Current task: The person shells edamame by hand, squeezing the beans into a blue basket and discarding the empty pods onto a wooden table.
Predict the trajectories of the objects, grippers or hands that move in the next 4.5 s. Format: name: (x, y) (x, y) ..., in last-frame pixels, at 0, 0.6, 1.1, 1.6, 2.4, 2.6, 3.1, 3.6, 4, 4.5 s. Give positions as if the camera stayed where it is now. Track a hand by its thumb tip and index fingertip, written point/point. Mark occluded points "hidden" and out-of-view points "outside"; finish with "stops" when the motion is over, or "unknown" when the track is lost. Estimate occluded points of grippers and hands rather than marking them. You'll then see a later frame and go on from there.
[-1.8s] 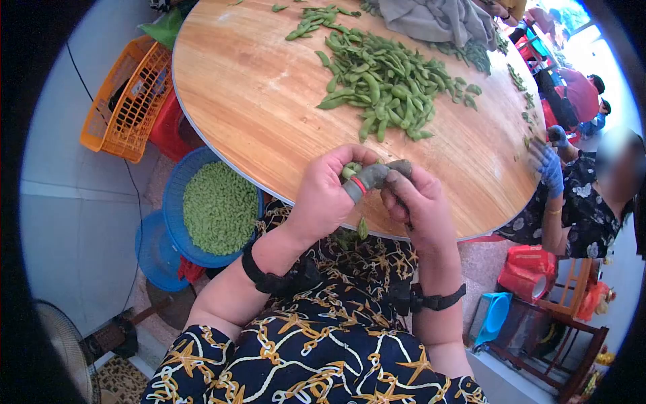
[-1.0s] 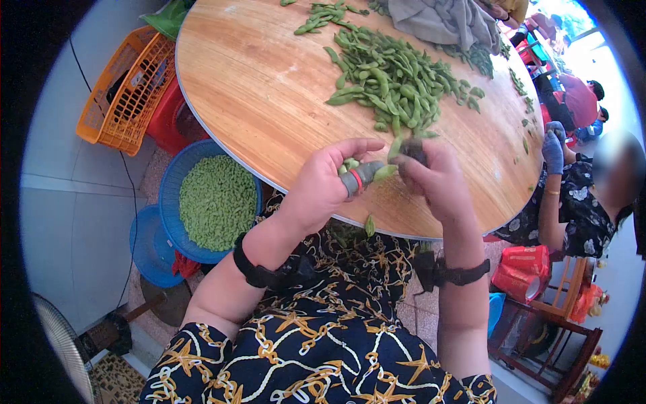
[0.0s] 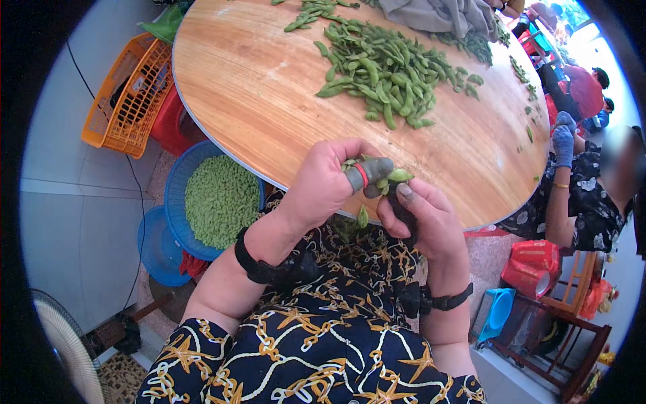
green edamame pod: (399, 176) (385, 192) (383, 182) (387, 194) (383, 178) (390, 201) (388, 198) (384, 184) (384, 184) hidden
green edamame pod: hidden hidden hidden hidden hidden hidden hidden (386, 114) (386, 118) (416, 174)
left hand: (383, 168)/(385, 167) (387, 177)/(385, 176) (377, 159)/(382, 160) (395, 179)/(394, 180) (386, 187)/(397, 165) (387, 189)/(401, 150) (385, 185)/(400, 165) (212, 130)/(218, 118) (186, 174)/(186, 160) (384, 186)/(393, 167)
right hand: (401, 188)/(387, 204) (397, 189)/(378, 195) (397, 188)/(389, 199) (404, 190)/(392, 205) (410, 176)/(397, 184) (398, 172)/(392, 174) (401, 166)/(394, 170) (364, 150)/(385, 159) (395, 131)/(402, 137) (419, 184)/(429, 187)

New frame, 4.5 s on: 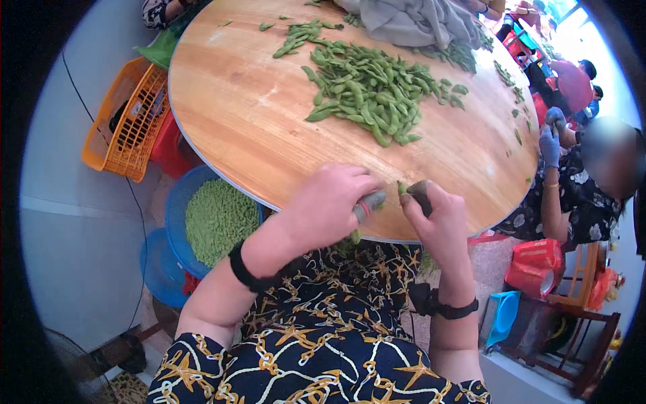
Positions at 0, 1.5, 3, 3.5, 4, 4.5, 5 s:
green edamame pod: (403, 189) (372, 211) hidden hidden hidden hidden hidden
green edamame pod: hidden (392, 138) (382, 180) (384, 185) (382, 208) (402, 168) hidden
green edamame pod: hidden hidden (417, 137) (417, 137) (417, 137) (417, 137) (402, 151)
left hand: (372, 203)/(381, 184) (341, 174)/(346, 159) (396, 192)/(395, 184) (385, 180)/(397, 164) (388, 193)/(398, 157) (363, 180)/(370, 162) (367, 176)/(374, 166)
right hand: (407, 199)/(416, 201) (383, 154)/(393, 155) (398, 197)/(396, 209) (392, 199)/(385, 209) (398, 170)/(395, 174) (410, 154)/(411, 156) (414, 156)/(424, 150)

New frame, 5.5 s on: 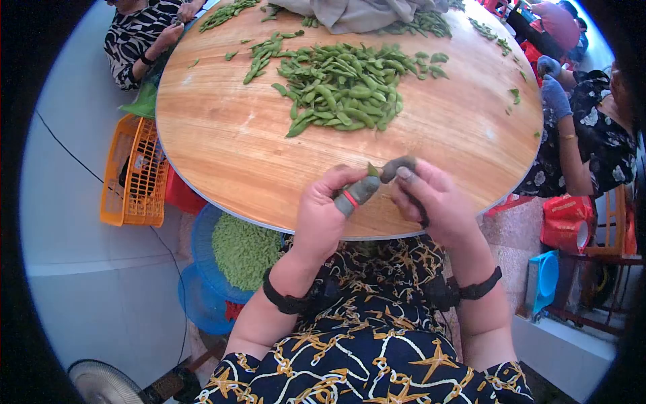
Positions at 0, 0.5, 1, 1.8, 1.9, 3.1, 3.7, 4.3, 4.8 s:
green edamame pod: (372, 170) (370, 170) (363, 202) (353, 178) (361, 183) hidden hidden hidden hidden
green edamame pod: hidden hidden hidden (359, 134) (359, 134) (351, 170) (367, 189) (362, 176) (365, 178)
handful of shelled green beans: (338, 182) (344, 183) (340, 187) (333, 191) (337, 194) hidden hidden hidden (339, 189)
left hand: (371, 192)/(375, 174) (361, 175)/(363, 167) (355, 189)/(365, 194) (357, 185)/(353, 157) (360, 189)/(344, 152) (353, 173)/(355, 157) (359, 182)/(362, 176) (358, 179)/(362, 157) (364, 188)/(359, 162)
right hand: (400, 174)/(393, 186) (382, 191)/(375, 203) (379, 202)/(371, 211) (379, 133)/(386, 133) (372, 172)/(374, 172) (369, 185)/(383, 178) (380, 195)/(377, 210) (377, 186)/(374, 196) (374, 181)/(377, 183)

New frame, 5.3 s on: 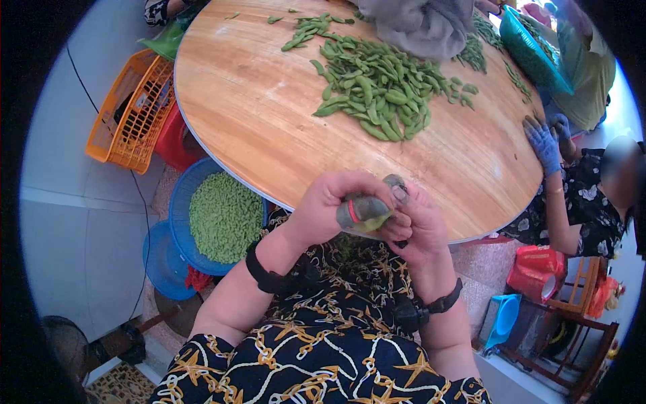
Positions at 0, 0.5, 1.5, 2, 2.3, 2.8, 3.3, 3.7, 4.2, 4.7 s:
green edamame pod: (374, 221) (390, 189) (392, 159) stops
green edamame pod: hidden hidden hidden (394, 180) (390, 193) (388, 204) (367, 200) (369, 236) hidden hidden
green edamame pod: hidden hidden hidden hidden hidden hidden hidden (380, 186) (357, 201) (348, 187)
handful of shelled green beans: (360, 183) (358, 187) (363, 198) (355, 186) (355, 185) (350, 189) (345, 193) (341, 196) (322, 194) (320, 197)
left hand: (381, 213)/(388, 199) (386, 200)/(380, 191) (394, 213)/(399, 198) (385, 191)/(388, 185) (380, 189)/(383, 180) (377, 202)/(381, 193) (363, 206)/(374, 195) (376, 200)/(380, 182) (352, 192)/(352, 188) (353, 199)/(351, 193)
right hand: (400, 190)/(390, 196) (406, 181)/(402, 188) (421, 158)/(422, 158) (394, 195)/(386, 195) (396, 201)/(386, 205) (398, 212)/(388, 220) (395, 188)/(399, 188) (381, 205)/(387, 200) (373, 206)/(360, 219) (362, 199)/(354, 207)

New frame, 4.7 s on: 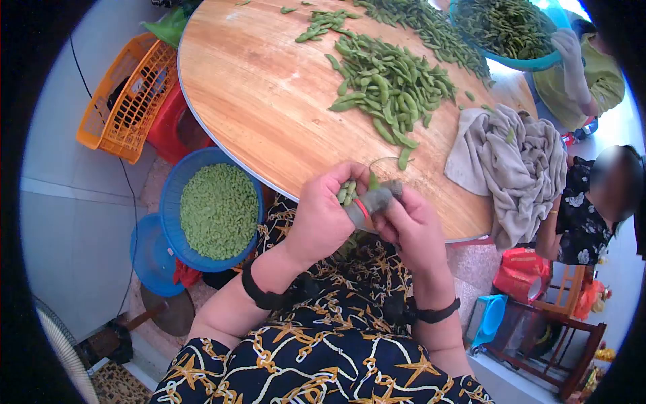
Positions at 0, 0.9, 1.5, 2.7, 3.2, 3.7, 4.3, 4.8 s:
grey cloth: (510, 165) (528, 158) (539, 164) stops
green edamame pod: (373, 183) (387, 201) (405, 243) hidden hidden hidden hidden hidden
green edamame pod: hidden hidden (408, 154) (384, 169) (397, 179) (396, 186) (405, 208) (409, 203)
handful of shelled green beans: (347, 192) (358, 195) (376, 220) hidden hidden hidden hidden hidden
left hand: (380, 195)/(378, 189) (383, 203)/(389, 192) (398, 229)/(408, 226) (409, 187)/(408, 181) (392, 184)/(401, 165) (391, 185)/(407, 168) (389, 210)/(416, 193) (388, 211)/(408, 197)
right hand: (384, 196)/(375, 203) (485, 146)/(492, 148) (415, 167)/(426, 168) (400, 200)/(400, 212) (414, 194)/(409, 210) (407, 184)/(410, 179) (419, 184)/(414, 193) (420, 184)/(415, 196)

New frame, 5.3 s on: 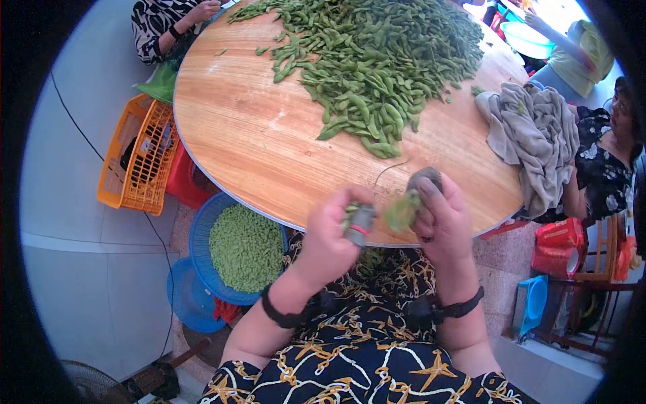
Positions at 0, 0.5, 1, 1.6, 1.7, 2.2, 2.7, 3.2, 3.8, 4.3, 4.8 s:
heap of green edamame pods: (369, 99) (369, 99) (369, 99) (369, 99) (369, 99) (369, 99) (369, 99) (369, 99) (350, 124) stops
green edamame pod: hidden (394, 149) (371, 198) (382, 221) (381, 223) (384, 198) (391, 223) (399, 249) hidden hidden hidden
left hand: (367, 217)/(372, 205) (211, 250)/(211, 235) (373, 207)/(385, 193) (376, 209)/(381, 203) (377, 216)/(387, 209) (384, 212)/(383, 198) (373, 216)/(383, 192) (340, 197)/(345, 182) (348, 183)/(355, 174) (367, 208)/(370, 192) (379, 197)/(385, 172)
right hand: (423, 181)/(418, 190) (393, 160)/(406, 155) (387, 204)/(384, 220) (394, 216)/(395, 234) (391, 224)/(395, 239) (401, 213)/(394, 220) (388, 199)/(386, 197) (398, 224)/(394, 231) (387, 104)/(394, 94) (390, 179)/(404, 179) (394, 194)/(402, 188)

